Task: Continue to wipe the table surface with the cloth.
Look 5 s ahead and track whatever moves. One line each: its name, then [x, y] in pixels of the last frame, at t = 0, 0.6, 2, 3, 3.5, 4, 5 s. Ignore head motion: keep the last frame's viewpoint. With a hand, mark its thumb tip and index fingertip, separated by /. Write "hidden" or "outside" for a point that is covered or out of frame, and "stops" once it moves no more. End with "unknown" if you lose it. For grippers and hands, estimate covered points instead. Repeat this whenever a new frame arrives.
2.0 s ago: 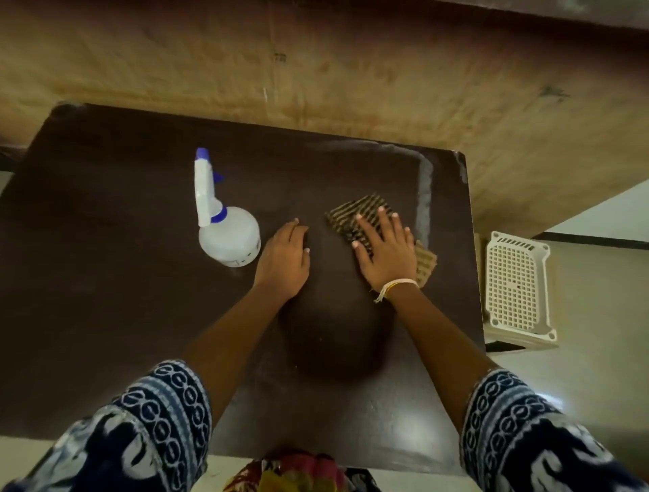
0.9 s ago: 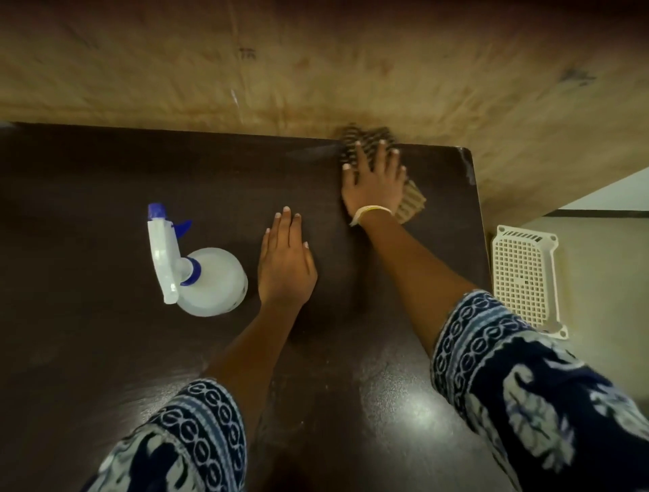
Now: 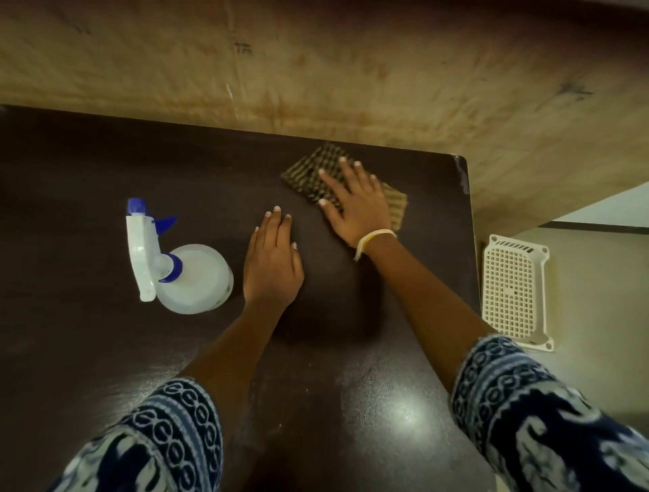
brown checked cloth: [337, 185] [345, 216] [333, 322] [154, 389] [337, 420] [210, 457] [383, 445]
left hand: [290, 244]/[283, 216] [290, 245]/[283, 217] [214, 373]/[216, 337] [71, 484]/[67, 439] [70, 486]/[69, 436] outside/[120, 453] outside
right hand: [325, 200]/[326, 173] [317, 229]/[328, 201] [299, 323]/[332, 294] [116, 416]/[137, 367] [305, 421]/[339, 392] [193, 491]/[207, 439] [356, 448]/[389, 419]

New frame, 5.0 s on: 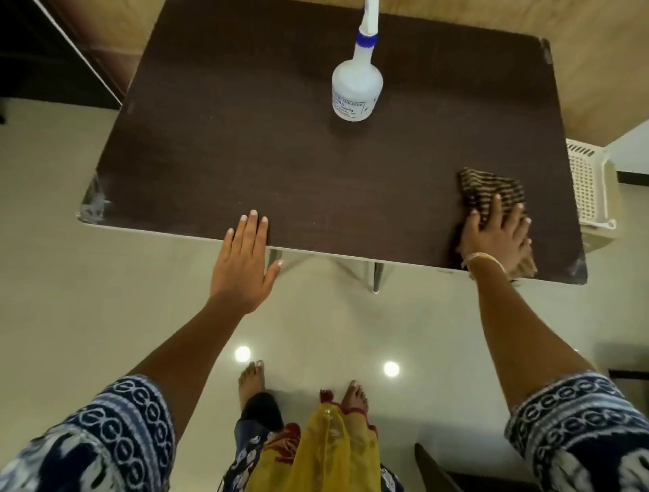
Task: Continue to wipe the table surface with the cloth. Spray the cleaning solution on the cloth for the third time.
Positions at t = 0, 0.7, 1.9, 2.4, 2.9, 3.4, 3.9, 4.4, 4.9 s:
brown checked cloth: [497, 213] [203, 173] [135, 121] [168, 158] [324, 207] [184, 228] [209, 183] [286, 115] [293, 73]
left hand: [281, 256]/[260, 220] [172, 256]/[156, 217] [184, 261]/[166, 219] [179, 270]/[164, 219] [180, 276]/[159, 212] [135, 250]/[154, 237] [187, 134]/[214, 166] [269, 74]/[270, 83] [294, 52]/[286, 46]
right hand: [476, 213]/[500, 200] [199, 189]/[196, 162] [128, 141]/[127, 120] [158, 178]/[161, 150] [284, 208]/[313, 193] [180, 238]/[182, 223] [232, 142]/[209, 152] [309, 98]/[308, 107] [344, 57]/[375, 42]

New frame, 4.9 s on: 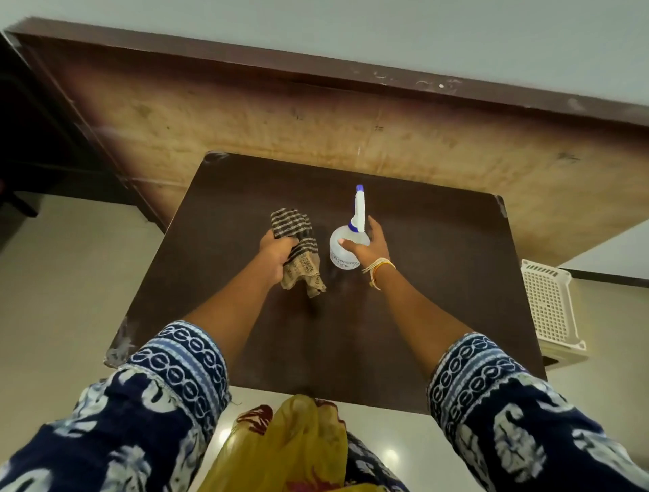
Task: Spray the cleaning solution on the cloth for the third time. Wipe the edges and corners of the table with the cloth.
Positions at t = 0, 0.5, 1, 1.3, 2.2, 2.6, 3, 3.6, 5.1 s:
brown checked cloth: [298, 252] [288, 240] [270, 217] [260, 211] [255, 208] [259, 221] [265, 229] [256, 282] [115, 428]
white spray bottle with blue trigger: [351, 239] [356, 261] [333, 270] [329, 263] [328, 258] [320, 241] [326, 246] [333, 248] [333, 248]
left hand: [300, 239]/[294, 231] [290, 212]/[295, 220] [263, 200]/[277, 204] [251, 193]/[268, 197] [246, 190]/[258, 193] [250, 202]/[261, 205] [258, 207]/[270, 213] [248, 245]/[265, 259] [28, 376]/[42, 379]
right hand: [338, 238]/[363, 221] [340, 204]/[339, 213] [293, 213]/[290, 225] [281, 213]/[281, 222] [287, 212]/[287, 216] [299, 215]/[305, 207] [313, 230]/[323, 222] [276, 260]/[278, 266] [111, 406]/[142, 399]

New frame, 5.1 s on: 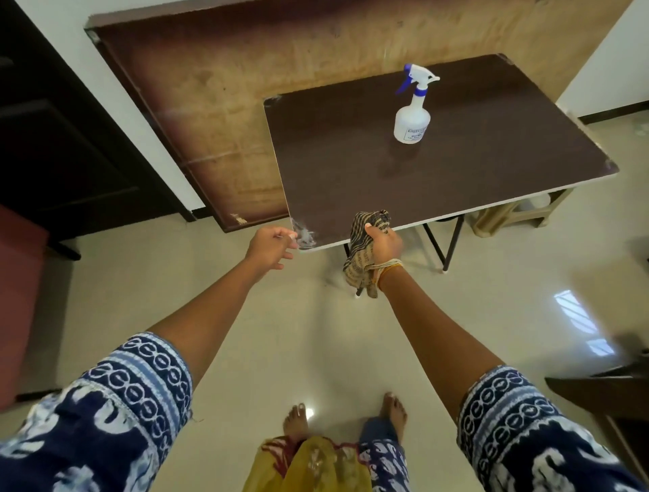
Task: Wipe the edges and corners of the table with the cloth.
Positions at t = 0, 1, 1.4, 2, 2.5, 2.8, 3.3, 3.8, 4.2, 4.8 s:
brown checked cloth: [363, 249] [327, 213] [310, 234] [304, 230] [323, 232] [358, 227] [318, 232] [303, 239] [308, 237] [297, 224]
left hand: [291, 234]/[297, 236] [282, 211]/[293, 194] [282, 211]/[295, 190] [281, 215]/[301, 201] [292, 219]/[309, 213] [292, 220]/[308, 214] [297, 213]/[314, 205] [286, 194]/[299, 185] [281, 191]/[295, 180] [260, 178]/[283, 162]
right hand: [361, 225]/[367, 229] [311, 220]/[317, 203] [307, 251]/[300, 236] [296, 243]/[294, 231] [313, 241]/[316, 234] [357, 229]/[359, 221] [305, 239]/[307, 229] [294, 247]/[294, 234] [298, 238]/[296, 225] [290, 216]/[291, 208]

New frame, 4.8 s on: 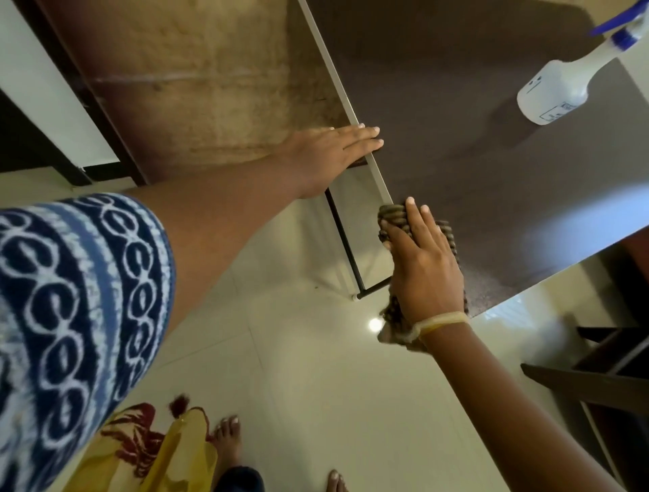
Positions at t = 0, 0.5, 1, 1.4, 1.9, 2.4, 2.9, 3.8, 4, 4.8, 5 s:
brown checked cloth: [414, 264] [404, 248] [454, 312] [553, 269] [570, 257] [604, 238] [628, 223] outside outside outside outside
left hand: [320, 157]/[381, 131] [325, 163]/[380, 132] [430, 228]/[450, 208] [512, 255]/[530, 234] [540, 246]/[564, 231] [581, 211]/[593, 201] outside outside stops
right hand: [396, 247]/[391, 228] [384, 221]/[379, 206] [461, 320]/[447, 302] [572, 256]/[559, 240] [578, 256]/[591, 244] [631, 226]/[641, 219] outside outside outside outside outside

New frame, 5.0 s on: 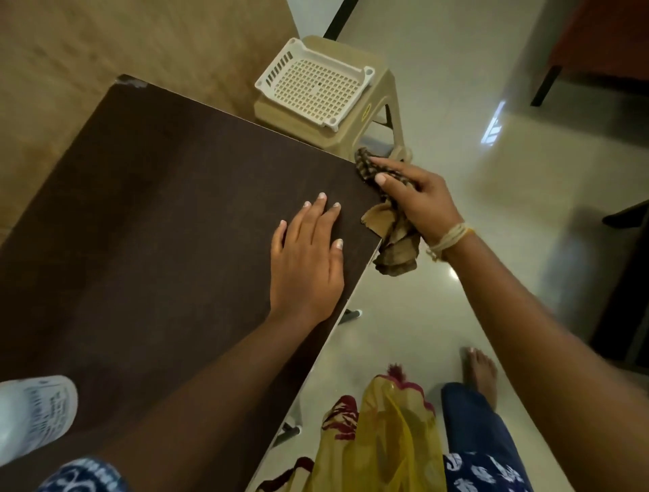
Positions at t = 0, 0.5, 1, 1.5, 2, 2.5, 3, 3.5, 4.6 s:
brown checked cloth: [389, 213] [306, 164] [370, 190] [304, 164] [341, 175] [267, 147] [232, 137] [232, 128] [118, 70]
left hand: [335, 240]/[333, 206] [331, 239]/[331, 205] [332, 238]/[330, 206] [328, 227]/[325, 200] [242, 124]/[225, 112] [226, 135]/[208, 123] [227, 139]/[210, 125] [147, 131]/[132, 117] [145, 126]/[126, 112]
right hand: [377, 177]/[369, 161] [273, 140]/[271, 129] [355, 176]/[327, 158] [282, 147]/[257, 136] [314, 153]/[286, 140] [242, 123]/[228, 114] [198, 107]/[190, 103] [206, 115]/[201, 105] [110, 71]/[108, 72]

